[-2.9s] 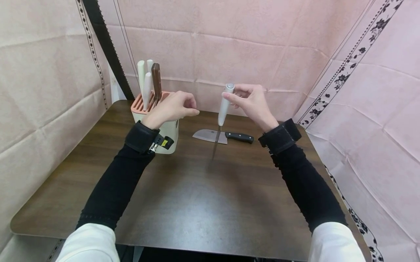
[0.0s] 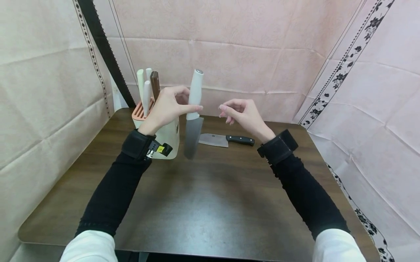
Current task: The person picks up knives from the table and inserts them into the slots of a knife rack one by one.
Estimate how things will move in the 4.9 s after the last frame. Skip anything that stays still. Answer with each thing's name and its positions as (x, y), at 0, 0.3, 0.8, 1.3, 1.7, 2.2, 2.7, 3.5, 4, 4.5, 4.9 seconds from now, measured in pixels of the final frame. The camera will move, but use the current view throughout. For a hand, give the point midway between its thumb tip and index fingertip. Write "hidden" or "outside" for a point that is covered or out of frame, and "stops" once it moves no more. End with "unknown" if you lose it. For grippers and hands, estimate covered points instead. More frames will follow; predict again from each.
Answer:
white-handled chef's knife: (193, 115) (185, 104) (162, 82) (140, 64) (131, 56) (127, 51) (125, 53) (121, 53) (126, 68) (132, 87) (135, 96)
left hand: (196, 104) (183, 92) (158, 68) (131, 45) (123, 34) (122, 29) (121, 31) (117, 29) (124, 47) (131, 71) (133, 84)
right hand: (219, 109) (220, 115) (220, 120) (219, 122) (220, 123) (223, 124) (225, 126) (228, 128) (229, 129) stops

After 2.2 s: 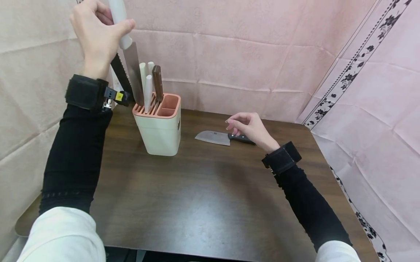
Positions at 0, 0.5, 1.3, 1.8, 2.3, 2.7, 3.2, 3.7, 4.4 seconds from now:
white-handled chef's knife: (126, 43) (123, 45) (119, 45) (124, 61) (131, 83) (134, 93) (136, 87) (136, 89) (130, 90)
left hand: (122, 18) (121, 20) (116, 18) (124, 38) (131, 65) (133, 78) (135, 88) (135, 93) (131, 98)
right hand: (226, 123) (228, 126) (231, 127) (232, 128) (231, 130) (232, 130) (234, 130) (248, 135) (249, 144)

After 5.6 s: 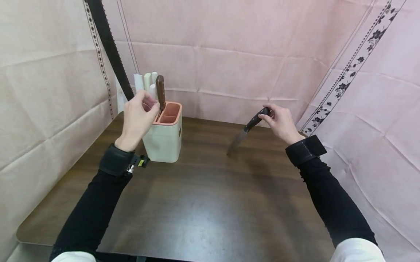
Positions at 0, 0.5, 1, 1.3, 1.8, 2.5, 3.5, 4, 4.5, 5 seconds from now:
black-handled wide-blade knife: (245, 131) (255, 133) (252, 135) (249, 135) (244, 134) (238, 135) (224, 140) (219, 141) (218, 143) (209, 139)
left hand: (154, 102) (173, 110) (179, 112) (181, 112) (187, 114) (194, 116) (205, 120) (211, 122) (218, 126) (213, 124)
right hand: (261, 111) (264, 106) (259, 106) (256, 105) (250, 104) (242, 105) (227, 111) (222, 110) (219, 112) (222, 105)

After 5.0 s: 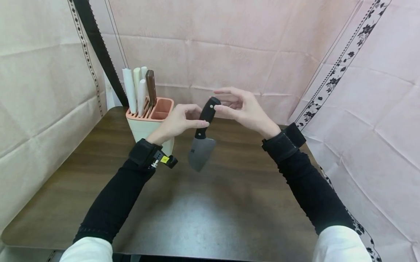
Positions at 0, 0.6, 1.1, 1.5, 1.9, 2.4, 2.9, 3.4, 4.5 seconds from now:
black-handled wide-blade knife: (201, 136) (168, 104) (136, 84) (116, 73) (103, 61) (108, 58) (120, 70) (121, 80) (126, 68)
left hand: (205, 120) (167, 84) (130, 60) (106, 45) (88, 32) (95, 27) (111, 47) (117, 56) (129, 83)
right hand: (214, 101) (221, 105) (220, 108) (220, 111) (218, 112) (222, 114) (224, 116) (227, 121) (232, 126)

